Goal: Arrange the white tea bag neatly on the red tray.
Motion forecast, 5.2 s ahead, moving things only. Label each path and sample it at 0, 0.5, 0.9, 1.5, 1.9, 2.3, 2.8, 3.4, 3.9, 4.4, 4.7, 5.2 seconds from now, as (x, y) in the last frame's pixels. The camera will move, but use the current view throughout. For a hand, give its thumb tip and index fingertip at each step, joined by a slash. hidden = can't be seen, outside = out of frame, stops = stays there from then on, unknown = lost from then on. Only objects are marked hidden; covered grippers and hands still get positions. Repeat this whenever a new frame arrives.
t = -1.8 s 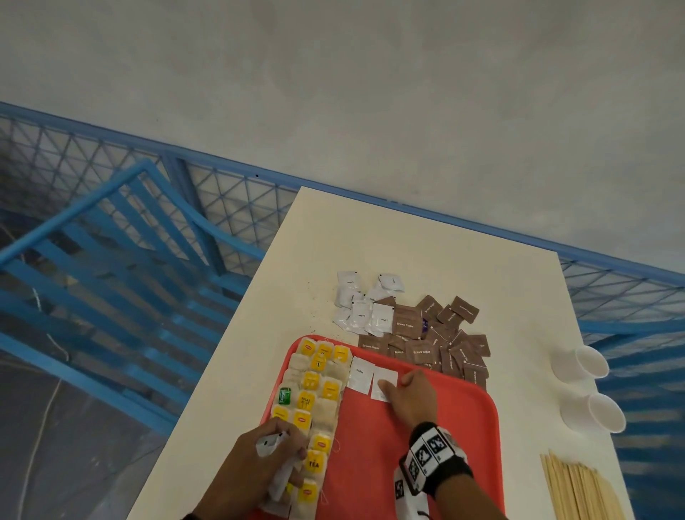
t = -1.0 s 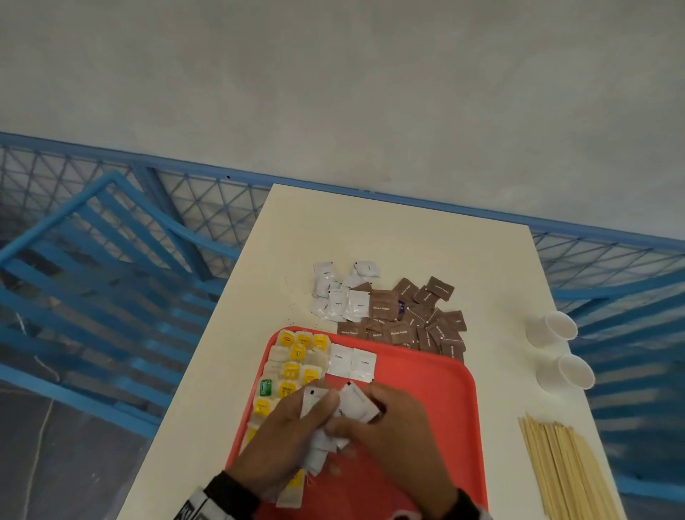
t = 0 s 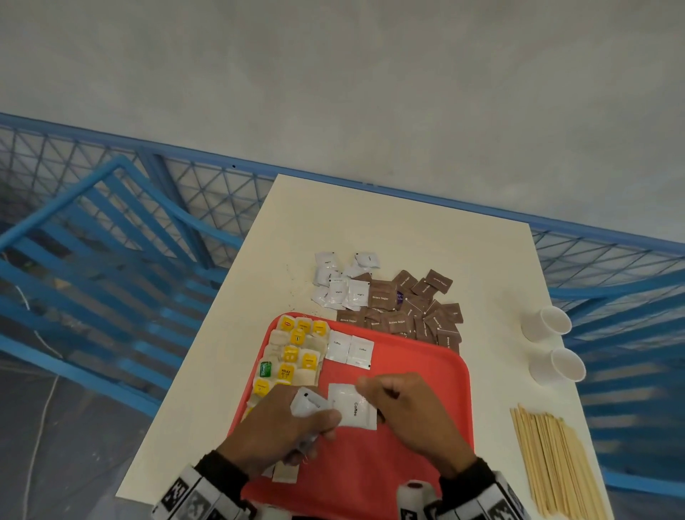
white sachet: (352, 406) (341, 372) (338, 380) (333, 372) stops
white sachet: hidden hidden hidden hidden (281, 398) (339, 396) (345, 392) (359, 378) stops
white sachet: hidden hidden hidden hidden hidden hidden hidden hidden hidden (308, 390) (333, 413) (326, 411)
stack of white sachets: (306, 416) (299, 412) (238, 424) (238, 414) (271, 414) (305, 408) (303, 399) (291, 420) (261, 421) (296, 425) (296, 443) (275, 458)
left hand: (344, 410)/(330, 428) (327, 398)/(323, 416) (264, 409)/(265, 424) (268, 411)/(264, 421) (268, 355)/(308, 380) (327, 378)/(338, 375) (328, 384)/(331, 394) (312, 412)/(311, 423) (279, 416)/(282, 420) (324, 404)/(325, 405) (335, 419)/(323, 436) (302, 421)/(307, 442)
right hand: (356, 381)/(384, 415) (343, 371)/(344, 381) (340, 382)/(356, 372) (330, 373)/(345, 367) (267, 402)/(293, 377) (345, 381)/(339, 386) (347, 395)/(353, 404) (366, 380)/(368, 391) (360, 377)/(372, 385) (310, 392)/(316, 396) (338, 391)/(340, 399) (332, 413)/(341, 427)

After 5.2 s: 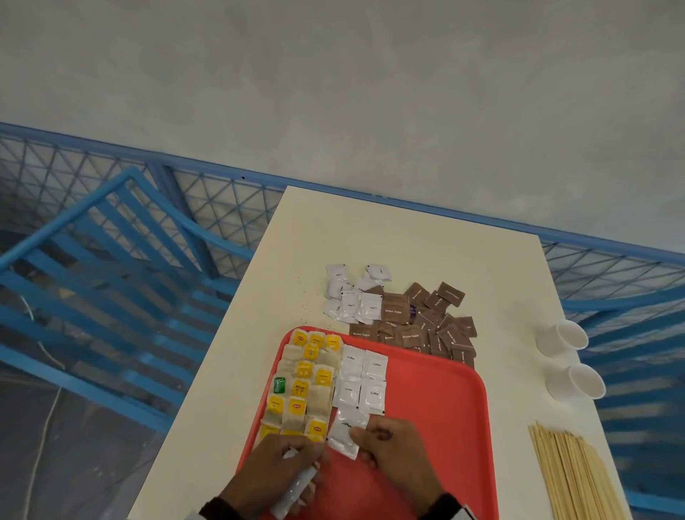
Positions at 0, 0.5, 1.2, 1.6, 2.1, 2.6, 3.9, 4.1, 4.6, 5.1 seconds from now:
white sachet: hidden hidden (287, 449) (342, 407) (352, 467) (369, 431) stops
white sachet: hidden hidden hidden hidden hidden hidden (341, 397) (347, 417) (349, 424) (337, 460)
stack of white sachets: (294, 481) (256, 476) (283, 457) (323, 442) (311, 441) hidden hidden hidden hidden hidden
left hand: (321, 442)/(326, 464) (291, 434)/(290, 454) (273, 381)/(315, 411) (343, 405)/(347, 411) (346, 442)/(342, 449) (338, 440)/(347, 430) (329, 384)/(330, 407) (339, 394)/(336, 415) (349, 407)/(341, 413) (297, 414)/(279, 440)
right hand: (350, 432)/(361, 448) (345, 429)/(361, 441) (329, 416)/(351, 428) (350, 413)/(366, 441) (355, 463)/(359, 467) (370, 437)/(383, 440) (358, 392)/(359, 399) (353, 390)/(351, 392) (351, 419)/(360, 422) (339, 467)/(354, 473)

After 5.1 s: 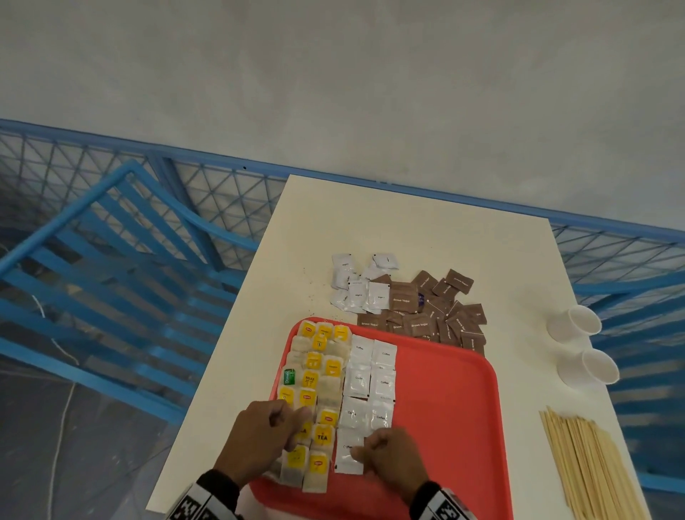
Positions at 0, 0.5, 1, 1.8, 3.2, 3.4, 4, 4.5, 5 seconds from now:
bunch of white sachets: (362, 296) (362, 296) (362, 296) (363, 290) (285, 297) (300, 298) (353, 354) (298, 428) (302, 428)
left hand: (308, 406)/(291, 432) (309, 403)/(290, 427) (303, 314)/(286, 336) (361, 290)/(352, 275) (291, 285)/(295, 280) (301, 271)/(316, 272) (369, 330)/(382, 334) (314, 401)/(329, 409) (322, 401)/(332, 402)
right hand: (351, 456)/(367, 462) (346, 451)/(370, 475) (394, 319)/(396, 328) (378, 304)/(368, 285) (350, 291)/(349, 291) (360, 275)/(366, 273) (353, 347)/(377, 327) (366, 434)/(367, 403) (372, 414)/(378, 400)

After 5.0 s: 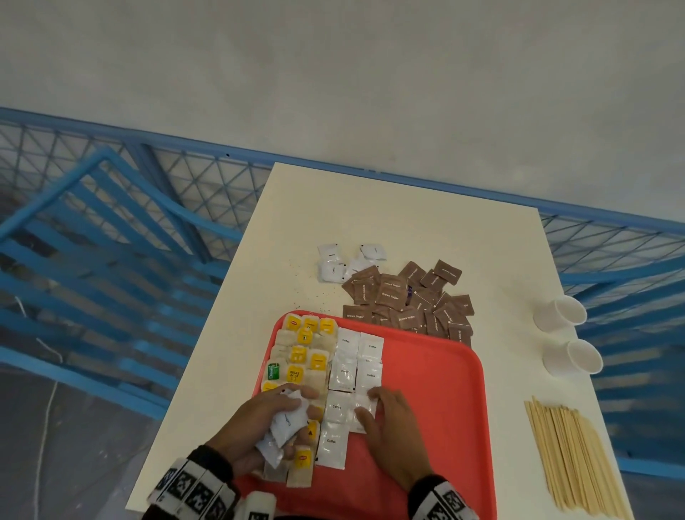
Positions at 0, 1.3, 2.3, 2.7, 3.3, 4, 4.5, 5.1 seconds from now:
white sachet: hidden (373, 429) (361, 454) (360, 464) stops
white sachet: hidden hidden hidden (318, 423) (338, 427) (322, 462) (326, 484) (326, 486)
bunch of white sachets: (284, 425) (333, 401) (288, 429) (301, 431) (295, 398) (295, 425) (244, 433) (262, 435)
left hand: (304, 398)/(315, 397) (366, 397)/(351, 401) (316, 410)/(302, 430) (323, 378)/(337, 400) (324, 392)/(322, 407) (319, 432)/(314, 437) (268, 436)/(264, 452) (248, 374)/(296, 406)
right hand: (356, 408)/(363, 394) (377, 420)/(381, 421) (365, 450)/(378, 469) (325, 417)/(343, 422) (344, 422)/(350, 421) (337, 433)/(340, 431) (343, 467)/(338, 471) (339, 421)/(352, 432)

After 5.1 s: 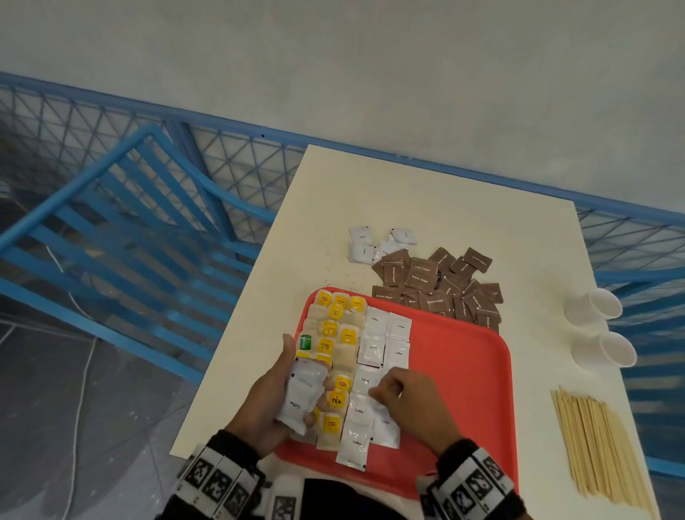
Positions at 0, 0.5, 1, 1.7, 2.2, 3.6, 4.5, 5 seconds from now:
white sachet: (299, 402) (372, 376) (393, 400) (390, 350) (388, 447) (381, 452) stops
white sachet: hidden hidden hidden hidden hidden (390, 375) (363, 350) (380, 323)
bunch of white sachets: (304, 391) (333, 388) (363, 384) (358, 376) (316, 383) (362, 383) (340, 367) hidden
left hand: (291, 336)/(333, 370) (374, 340)/(401, 365) (388, 374)/(387, 381) (387, 364)/(382, 371) (337, 372)/(337, 380) (394, 391)/(396, 380) (365, 355)/(366, 360) (341, 363)/(341, 373)
right hand: (370, 390)/(383, 400) (352, 395)/(363, 359) (390, 378)/(391, 364) (406, 345)/(405, 348) (397, 431)/(400, 435) (394, 379)/(416, 382) (385, 338)/(380, 346) (388, 318)/(391, 328)

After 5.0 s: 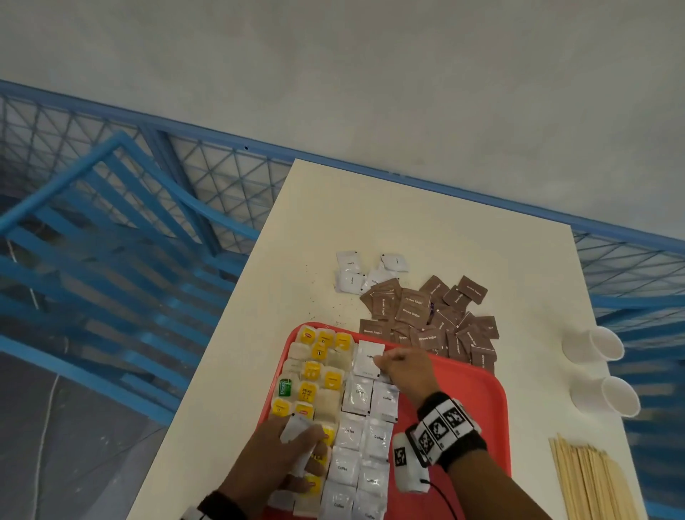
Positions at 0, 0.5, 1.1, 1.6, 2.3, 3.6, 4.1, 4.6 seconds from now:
white sachet: (299, 442) (301, 429) (388, 460) (382, 484) (389, 368) stops
small bunch of white sachets: (350, 272) (350, 272) (350, 272) (350, 272) (350, 272) (350, 272) (350, 267) (340, 260)
small bunch of white sachets: (394, 263) (394, 263) (394, 263) (394, 263) (394, 263) (392, 253) (366, 282) (421, 253)
left hand: (322, 425)/(322, 434) (323, 429)/(322, 414) (381, 455)/(374, 471) (385, 458)/(387, 465) (308, 410)/(310, 422) (344, 273)/(320, 272) (355, 285)/(340, 282) (346, 254)/(349, 248)
right hand: (377, 359)/(379, 372) (380, 350)/(394, 375) (400, 441)/(402, 434) (389, 472)/(388, 468) (398, 371)/(402, 378) (389, 250)/(395, 256) (363, 290)/(368, 283) (422, 250)/(428, 259)

